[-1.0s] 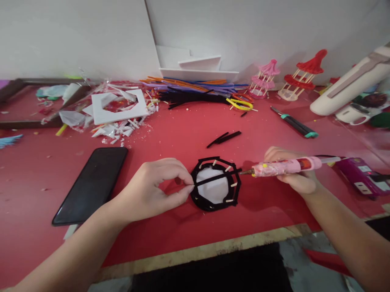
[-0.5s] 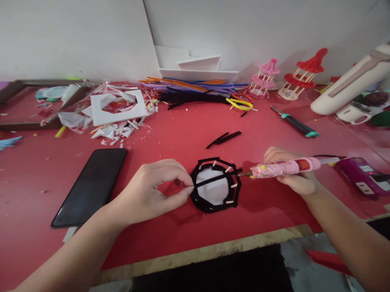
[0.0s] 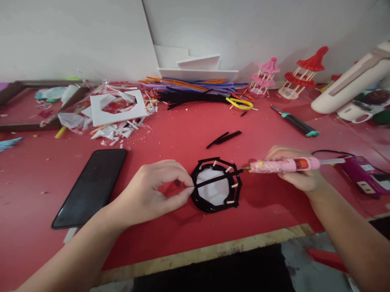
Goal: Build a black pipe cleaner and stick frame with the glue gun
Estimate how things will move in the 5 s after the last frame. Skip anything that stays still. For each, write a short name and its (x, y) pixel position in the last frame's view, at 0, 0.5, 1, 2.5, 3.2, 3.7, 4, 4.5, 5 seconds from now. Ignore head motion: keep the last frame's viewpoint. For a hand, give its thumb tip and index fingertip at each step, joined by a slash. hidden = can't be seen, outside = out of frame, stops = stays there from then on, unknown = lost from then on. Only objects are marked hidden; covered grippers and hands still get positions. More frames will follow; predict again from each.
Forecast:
pink glue gun: (282, 166) (272, 151) (269, 148) stops
black octagonal pipe cleaner and stick frame: (215, 187) (215, 187) (215, 187) (215, 187) (215, 187) (215, 187) (216, 180) (210, 176) (209, 176)
short black pipe cleaner piece: (216, 178) (219, 180) (218, 179) (219, 179) (219, 180) (219, 180) (216, 175) (212, 171) (211, 168)
left hand: (189, 187)/(189, 192) (190, 188)/(190, 193) (189, 187)/(191, 191) (190, 188)/(193, 192) (192, 187)/(194, 191) (183, 183)/(187, 173) (187, 179)/(197, 156) (181, 164)/(187, 153) (180, 163)/(185, 155)
right hand: (275, 170)/(271, 167) (288, 147)/(274, 141) (246, 171)/(244, 172) (258, 175)/(247, 177) (257, 175)/(245, 177) (250, 195)/(264, 189) (234, 196)/(253, 191) (233, 198)/(237, 195) (238, 184)/(240, 184)

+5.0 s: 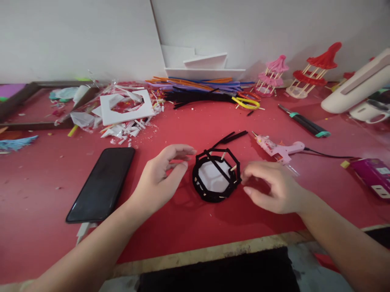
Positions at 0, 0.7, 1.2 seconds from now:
short black pipe cleaner piece: (218, 167) (217, 176) (217, 176)
left hand: (187, 162)/(192, 154) (183, 163)/(191, 163) (195, 170)/(206, 165)
right hand: (245, 183)/(248, 184) (247, 172)/(240, 159) (289, 145)/(284, 128)

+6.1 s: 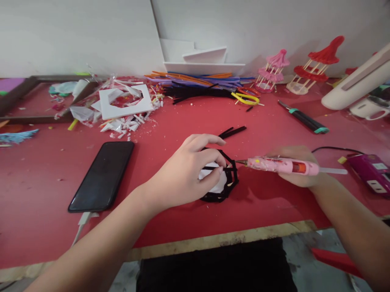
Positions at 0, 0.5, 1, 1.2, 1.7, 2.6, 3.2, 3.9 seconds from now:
pink glue gun: (282, 165) (285, 152) (282, 144) stops
left hand: (220, 166)/(223, 170) (221, 164)/(226, 159) (192, 181)/(195, 154) (180, 176)/(186, 165) (177, 183)/(186, 163) (179, 188)/(189, 172) (182, 188)/(190, 169) (177, 179)/(187, 168)
right hand: (272, 166)/(268, 163) (284, 154)/(277, 145) (300, 136)/(286, 127) (263, 161)/(255, 159) (248, 174)/(237, 172) (250, 176)/(237, 175) stops

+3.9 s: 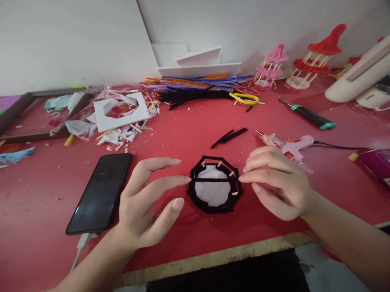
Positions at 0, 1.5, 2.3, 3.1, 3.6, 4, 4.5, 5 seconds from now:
black octagonal pipe cleaner and stick frame: (214, 185) (214, 185) (214, 185) (220, 174) (220, 173) (217, 172) (215, 185) (218, 189)
short black pipe cleaner piece: (214, 179) (214, 179) (214, 179) (217, 170) (217, 168) (214, 167) (215, 181) (220, 186)
short black pipe cleaner piece: (235, 133) (235, 133) (235, 133) (235, 133) (235, 133) (235, 133) (221, 137) (227, 137)
short black pipe cleaner piece: (232, 135) (232, 135) (232, 135) (232, 135) (232, 135) (232, 135) (220, 137) (224, 138)
left hand: (178, 194)/(188, 181) (175, 192)/(186, 184) (172, 169)/(182, 161) (178, 178)/(188, 163) (181, 178)/(188, 165) (186, 170)/(196, 145) (186, 175)/(196, 159) (195, 178)/(206, 174)
right hand: (258, 184)/(243, 185) (259, 185)/(244, 186) (250, 198)/(245, 187) (244, 166)/(239, 150) (257, 163)/(242, 153) (254, 142)/(246, 139) (234, 136)/(224, 136) (311, 144)/(291, 134)

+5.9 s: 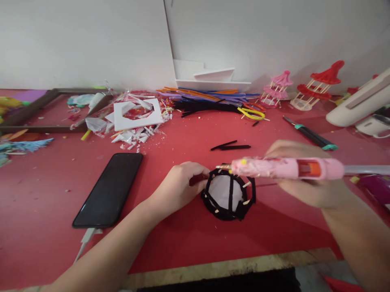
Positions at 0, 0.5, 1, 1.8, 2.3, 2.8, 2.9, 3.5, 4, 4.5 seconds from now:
pink glue gun: (283, 169) (261, 181) (260, 184) (260, 184) (295, 181) (307, 171) (306, 171) (301, 170) (303, 170) (301, 161)
black octagonal pipe cleaner and stick frame: (228, 193) (229, 194) (229, 194) (230, 194) (228, 191) (222, 187) stops
short black pipe cleaner piece: (231, 192) (232, 195) (233, 196) (233, 196) (231, 190) (223, 185) stops
left hand: (205, 181)/(209, 182) (204, 181)/(209, 183) (204, 182)/(210, 182) (206, 181)/(210, 182) (204, 180)/(208, 183) (199, 177)/(203, 177) stops
right hand: (274, 173)/(275, 175) (257, 181)/(262, 184) (258, 183)/(264, 185) (260, 183)/(265, 186) (278, 182)/(273, 177) (295, 176)/(303, 179) stops

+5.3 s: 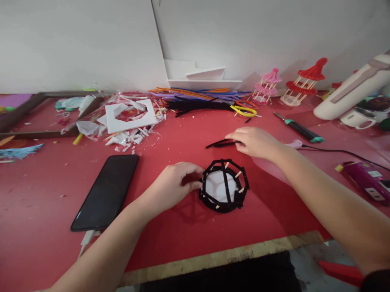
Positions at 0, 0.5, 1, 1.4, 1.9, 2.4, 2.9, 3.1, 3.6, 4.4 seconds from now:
black octagonal pipe cleaner and stick frame: (224, 186) (222, 181) (222, 181) (222, 181) (222, 181) (222, 181) (222, 181) (222, 181) (222, 181) (224, 178)
short black pipe cleaner piece: (226, 182) (224, 179) (224, 179) (224, 179) (224, 179) (224, 179) (224, 179) (224, 179) (224, 179) (224, 175)
short black pipe cleaner piece: (227, 142) (222, 142) (218, 160) (218, 164) (223, 160) (222, 161) (224, 170) (224, 171) (224, 172) (226, 169)
left hand: (198, 182)/(204, 179) (190, 162)/(192, 158) (199, 166)/(198, 165) (198, 167)/(197, 171) (197, 168)/(198, 173) (198, 166)/(196, 171) (194, 165)/(195, 162) (196, 168)/(195, 161) (197, 168)/(199, 163) (208, 182)/(200, 161)
right hand: (238, 143)/(225, 140) (235, 142)/(232, 142) (232, 161)/(232, 163) (231, 167)/(231, 168) (243, 161)/(245, 158) (247, 161)/(242, 161) (252, 171)/(252, 174) (252, 173)/(251, 177) (253, 176)/(251, 180) (264, 177)/(255, 173)

